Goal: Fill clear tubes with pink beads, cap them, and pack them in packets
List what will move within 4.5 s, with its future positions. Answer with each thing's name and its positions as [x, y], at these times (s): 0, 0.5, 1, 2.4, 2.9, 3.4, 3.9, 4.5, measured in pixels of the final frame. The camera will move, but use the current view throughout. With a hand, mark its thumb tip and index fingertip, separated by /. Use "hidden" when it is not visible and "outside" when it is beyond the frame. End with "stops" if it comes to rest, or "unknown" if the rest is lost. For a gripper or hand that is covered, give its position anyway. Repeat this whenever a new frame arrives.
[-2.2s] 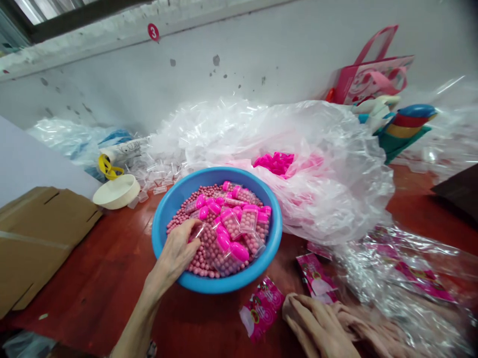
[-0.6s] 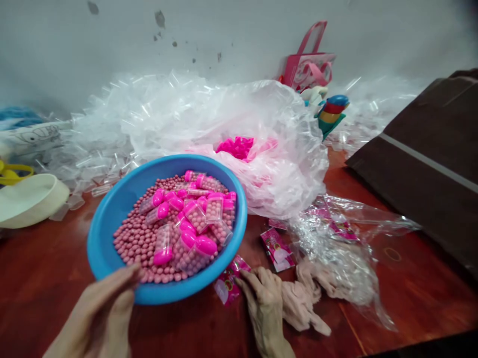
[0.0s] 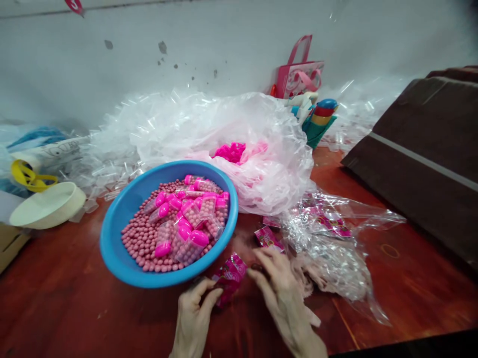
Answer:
pink printed packet: [226, 281] [231, 291] [239, 287] [147, 298] [140, 258] [169, 245] [177, 252] [185, 254]
bead tube with pink cap: [192, 247] [192, 247] [192, 247] [194, 246] [210, 254] [214, 260] [218, 265] [232, 261]
pink printed packets with white patch: [269, 240] [254, 250] stops
left hand: [218, 289]/[219, 296] [230, 284]/[232, 295] [246, 293]/[238, 304] [143, 299]/[142, 284] [143, 250]/[136, 247] [171, 246]/[167, 249] [173, 250]/[174, 250] [177, 260]/[172, 256]
right hand: [255, 266]/[253, 254] [259, 260]/[261, 248] [243, 283]/[241, 294] [193, 251]/[191, 242] [203, 252]/[219, 249] [206, 259]/[222, 255] [207, 261]/[217, 259] [203, 258]/[214, 246]

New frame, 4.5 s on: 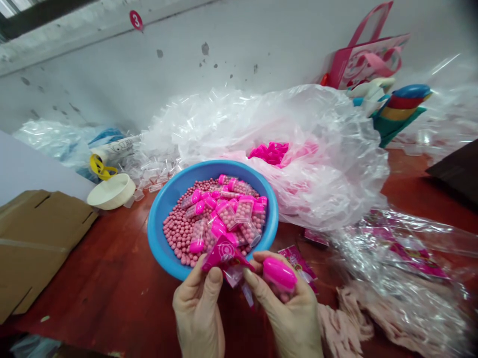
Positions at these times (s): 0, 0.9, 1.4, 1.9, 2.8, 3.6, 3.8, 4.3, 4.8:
pink printed packet: [226, 260] [229, 270] [224, 280] [228, 281] [227, 275] [232, 278] [233, 282] [232, 283] [240, 286]
bead tube with pink cap: [279, 279] [280, 293] [274, 289] [280, 294] [281, 286] [281, 293] [279, 308] [278, 313] [271, 317]
left hand: [220, 265]/[212, 258] [223, 265]/[222, 262] [220, 266]/[216, 268] [215, 266]/[214, 268] [218, 272]/[222, 270] [227, 272]/[229, 267] [229, 271]/[229, 267] [223, 269]/[220, 265] [236, 276]/[238, 269]
right hand: [246, 268]/[255, 257] [245, 276]/[251, 268] [232, 295]/[249, 257] [246, 289]/[251, 262] [247, 288]/[252, 265] [252, 283]/[257, 262] [249, 304]/[248, 268] [254, 317]/[251, 273] [254, 321]/[243, 270]

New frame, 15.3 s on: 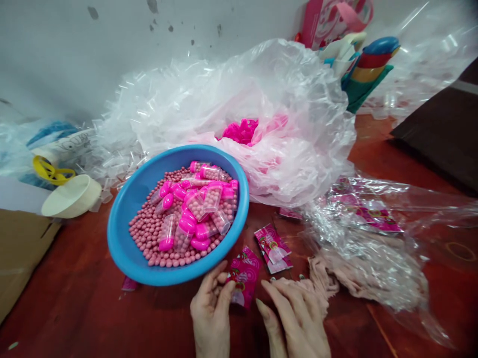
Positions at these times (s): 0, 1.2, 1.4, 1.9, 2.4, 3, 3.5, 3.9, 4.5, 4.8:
pink printed packet: [241, 281] [230, 301] [194, 277] [151, 250] [159, 241] [174, 249] [181, 248] [192, 262] [198, 258] [196, 271]
bead tube with pink cap: [213, 197] [213, 197] [213, 197] [215, 193] [206, 254] [203, 226] stops
left hand: [230, 275]/[225, 262] [231, 300]/[225, 308] [184, 272]/[183, 264] [141, 236]/[145, 237] [141, 228]/[147, 232] [168, 237]/[171, 236] [174, 234]/[175, 236] [172, 246]/[172, 243] [177, 248]/[186, 240] [192, 249]/[190, 260]
right hand: [262, 303]/[263, 282] [248, 314]/[253, 329] [213, 296]/[214, 310] [214, 198]/[217, 196] [215, 273]/[212, 247] [208, 252]/[199, 231] [200, 250]/[192, 232] [218, 247]/[198, 238] [226, 259]/[208, 241] [215, 268]/[201, 260]

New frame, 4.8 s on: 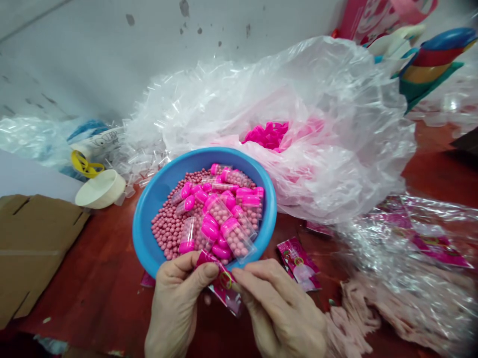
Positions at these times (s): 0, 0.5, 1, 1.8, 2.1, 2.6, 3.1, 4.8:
pink printed packet: [223, 284] [228, 280] [197, 258] [185, 250] [191, 256] [200, 266] [202, 267] [196, 262]
bead tube with pink cap: [236, 239] [236, 239] [234, 233] [236, 257] [226, 276] [224, 278] [231, 285] [236, 282]
left hand: [221, 261]/[216, 271] [226, 256]/[219, 259] [191, 244]/[183, 249] [180, 237]/[174, 238] [185, 239]/[181, 244] [200, 248]/[194, 253] [203, 245]/[194, 251] [197, 243]/[193, 248]
right hand: [242, 284]/[230, 274] [243, 275]/[233, 269] [237, 246]/[245, 229] [242, 267]/[232, 249] [251, 285]/[240, 253] [247, 271]/[236, 258] [247, 280]/[235, 266] [263, 294]/[247, 294]

